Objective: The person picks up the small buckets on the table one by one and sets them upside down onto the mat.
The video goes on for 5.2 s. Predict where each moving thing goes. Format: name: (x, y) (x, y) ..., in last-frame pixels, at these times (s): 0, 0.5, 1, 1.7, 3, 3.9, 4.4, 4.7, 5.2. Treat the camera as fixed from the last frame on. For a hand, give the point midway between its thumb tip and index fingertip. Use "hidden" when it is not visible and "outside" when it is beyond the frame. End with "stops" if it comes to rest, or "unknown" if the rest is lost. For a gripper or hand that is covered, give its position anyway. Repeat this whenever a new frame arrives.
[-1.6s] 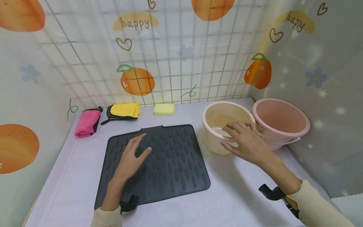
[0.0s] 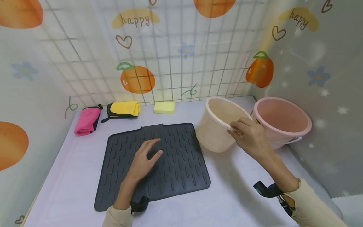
cream plastic bucket: (222, 124) (213, 122) (206, 123) (201, 120) (196, 128) (168, 132) (148, 138) (134, 141) (117, 144)
left hand: (160, 145) (160, 145) (163, 140) (169, 132) (174, 130) (145, 134) (125, 141) (112, 146) (94, 150)
right hand: (228, 130) (226, 127) (222, 126) (223, 123) (219, 131) (225, 133) (232, 133) (235, 133) (239, 132)

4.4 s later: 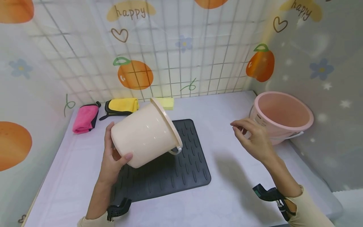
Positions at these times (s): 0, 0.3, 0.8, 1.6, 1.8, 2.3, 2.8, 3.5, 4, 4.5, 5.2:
cream plastic bucket: (146, 134) (132, 138) (114, 141) (97, 145) (90, 146) (73, 146) (79, 145) (94, 144) (108, 142) (115, 138) (118, 138)
left hand: (123, 138) (109, 143) (90, 147) (70, 150) (64, 151) (45, 147) (59, 141) (83, 134) (104, 131) (118, 124) (127, 123)
right hand: (232, 127) (235, 127) (239, 126) (246, 125) (247, 126) (251, 125) (254, 125) (255, 124) (256, 125) (260, 120) (267, 120)

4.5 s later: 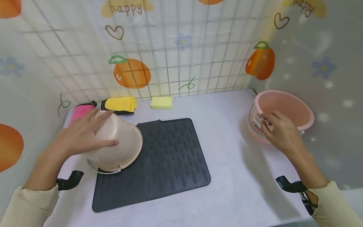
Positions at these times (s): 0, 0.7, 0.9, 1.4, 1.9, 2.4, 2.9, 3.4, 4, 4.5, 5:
pink plastic bucket: (281, 117) (281, 117) (281, 117) (281, 117) (281, 117) (278, 116) (266, 114) (258, 114) (250, 115) (241, 115) (233, 115)
left hand: (114, 126) (124, 125) (125, 126) (130, 129) (145, 131) (150, 132) (155, 135) (165, 132) (177, 132) (183, 130) (189, 127)
right hand: (261, 120) (267, 121) (266, 120) (270, 124) (272, 124) (274, 122) (271, 117) (267, 117) (265, 117) (260, 115) (254, 114)

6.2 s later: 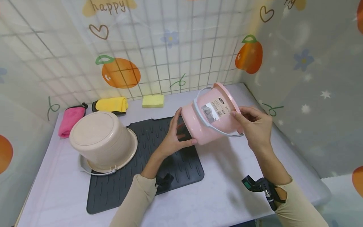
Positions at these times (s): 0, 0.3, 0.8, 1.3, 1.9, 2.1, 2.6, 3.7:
pink plastic bucket: (211, 115) (207, 116) (201, 119) (182, 122) (164, 120) (159, 118) (157, 117) (157, 122)
left hand: (186, 124) (185, 122) (179, 123) (161, 125) (146, 120) (142, 117) (141, 111) (154, 106)
right hand: (233, 110) (229, 112) (224, 116) (224, 121) (222, 125) (221, 126) (221, 127) (219, 131)

